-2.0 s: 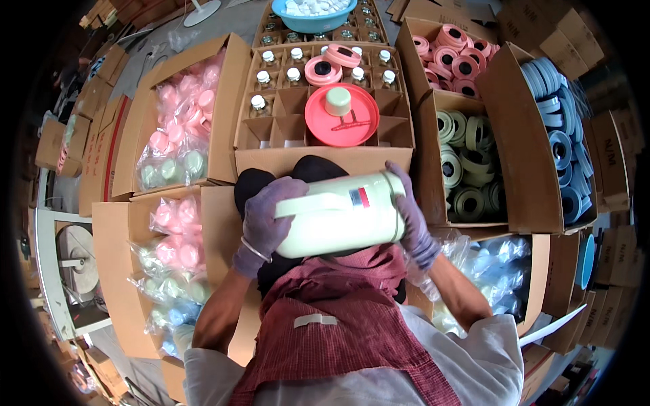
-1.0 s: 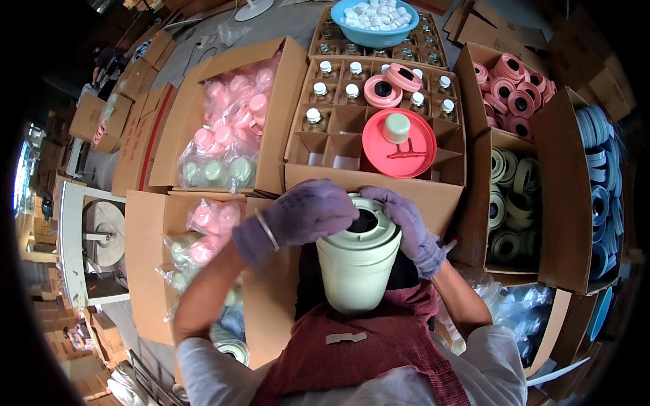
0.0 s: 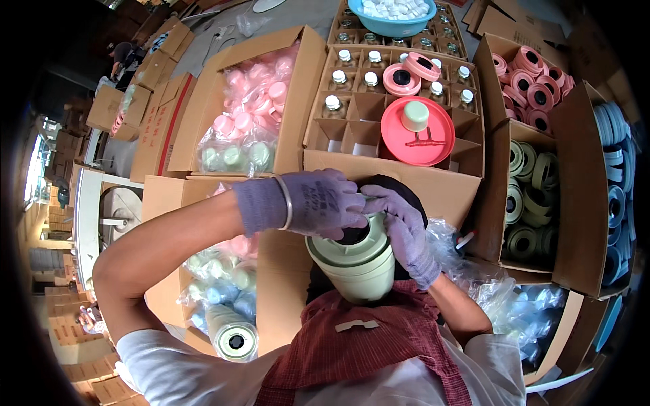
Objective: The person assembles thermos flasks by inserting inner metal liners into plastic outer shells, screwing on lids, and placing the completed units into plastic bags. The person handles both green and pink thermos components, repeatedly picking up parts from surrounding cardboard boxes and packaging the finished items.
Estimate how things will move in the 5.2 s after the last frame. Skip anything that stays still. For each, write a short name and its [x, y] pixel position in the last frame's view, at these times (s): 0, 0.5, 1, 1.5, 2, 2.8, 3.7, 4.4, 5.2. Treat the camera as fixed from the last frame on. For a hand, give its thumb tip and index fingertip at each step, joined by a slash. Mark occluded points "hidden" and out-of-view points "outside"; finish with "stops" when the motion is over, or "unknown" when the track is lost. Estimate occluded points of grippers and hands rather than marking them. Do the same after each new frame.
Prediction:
green thermos body: [355, 264] [371, 249] [386, 265] [366, 272] [378, 266] [372, 289] [373, 272] [350, 217] [322, 135]
green cup lid: [415, 116] [415, 116] [415, 116] [415, 116] [415, 116] [415, 116] [415, 116] [405, 118] [432, 110]
left hand: [345, 234]/[352, 219] [364, 207]/[358, 186] [392, 220]/[402, 226] [346, 263]/[355, 249] [375, 290]/[363, 246] [354, 312]/[364, 243] [370, 296]/[354, 239] [319, 229]/[327, 226] [287, 158]/[307, 158]
right hand: [388, 221]/[368, 211] [390, 157]/[365, 163] [411, 310]/[387, 299] [366, 258]/[351, 225] [386, 242]/[378, 213] [413, 329]/[374, 314] [388, 278]/[367, 249] [398, 138]/[396, 112] [425, 129]/[430, 100]

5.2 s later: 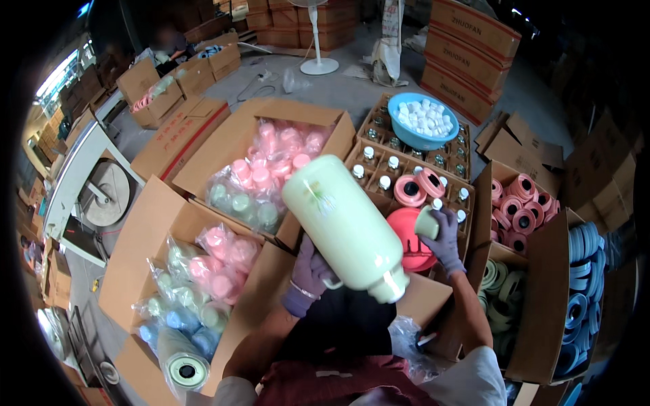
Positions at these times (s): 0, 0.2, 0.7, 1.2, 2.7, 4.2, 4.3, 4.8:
green thermos body: [343, 225] [348, 228] [344, 236] [346, 321] [365, 336] [360, 308] [363, 325] [361, 331]
green cup lid: [428, 222] [425, 284] [387, 313] hidden hidden [371, 252] [370, 278] [383, 281]
red two-pronged wrench: [416, 252] [416, 252] [416, 252] [416, 252] [412, 243] [431, 239] [423, 245] [415, 249]
left hand: [307, 233]/[324, 240] [316, 239]/[334, 242] [306, 252]/[325, 261] [365, 267]/[368, 266] [377, 287]/[388, 277] [330, 340]/[329, 333] [325, 338]/[325, 332] [279, 162]/[270, 154]
right hand: [420, 240]/[432, 217] [409, 302]/[425, 286] [393, 330]/[401, 295] [377, 310]/[367, 254] [411, 250]/[411, 245] [427, 246]/[431, 241] [420, 249]/[423, 241] [416, 266]/[420, 254]

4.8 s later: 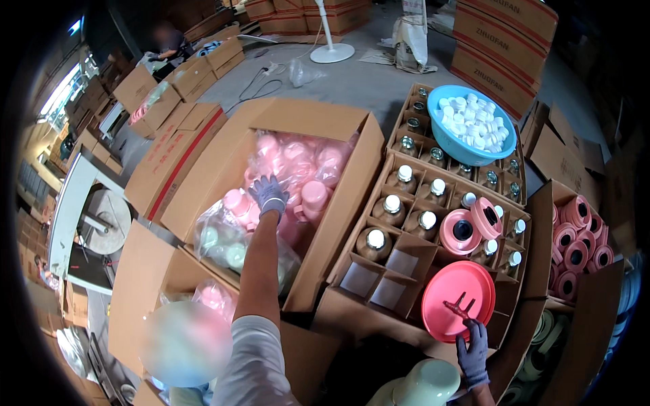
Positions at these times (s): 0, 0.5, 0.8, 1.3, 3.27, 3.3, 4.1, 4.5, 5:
green thermos body: [396, 396] [396, 396] [396, 396] [396, 396] [303, 231] [303, 232] [290, 242] stops
green cup lid: [431, 383] [431, 383] [431, 383] [431, 383] [297, 213] [300, 217] [291, 227] stops
clear plastic bag: [284, 178] [294, 162] [404, 283] [483, 343] [298, 227] [299, 228] [290, 236] stops
pink thermos shell: hidden hidden hidden hidden [268, 224] [268, 224] [256, 186] [442, 362] outside
pink cup lid: hidden hidden hidden hidden [265, 212] [265, 212] [209, 226] outside [452, 316]
left hand: [282, 190]/[269, 179] [285, 141]/[295, 135] [362, 190]/[385, 161] [411, 316]/[415, 304] [311, 246]/[304, 242] [308, 243]/[301, 240] [232, 242]/[199, 210] outside [445, 330]/[461, 296]
right hand: [459, 337]/[466, 323] [385, 287]/[399, 252] [389, 228]/[389, 219] [468, 325]/[448, 302] [315, 391]/[310, 377] [316, 391]/[311, 378] [335, 359]/[342, 331] [547, 364]/[511, 357] [445, 396]/[445, 392]

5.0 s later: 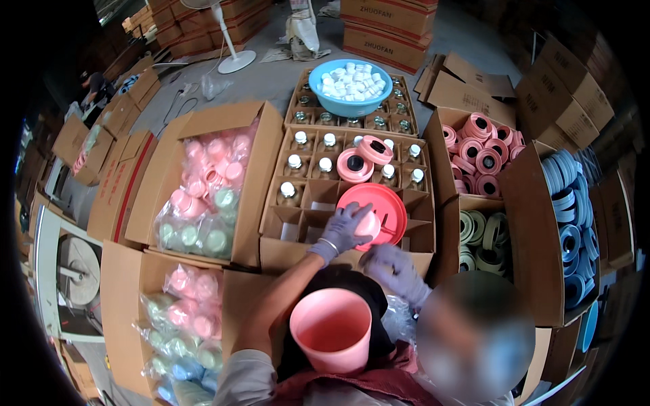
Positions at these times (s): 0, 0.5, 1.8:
pink thermos shell: [331, 330] [331, 330] [308, 348]
silver thermos liner with white stopper: [287, 193] [291, 194] [355, 353]
left hand: [365, 238]/[366, 206] [289, 230]/[288, 225] [286, 354]/[275, 330]
right hand: [366, 271]/[368, 270] [287, 200]/[285, 186] [351, 373]/[343, 345]

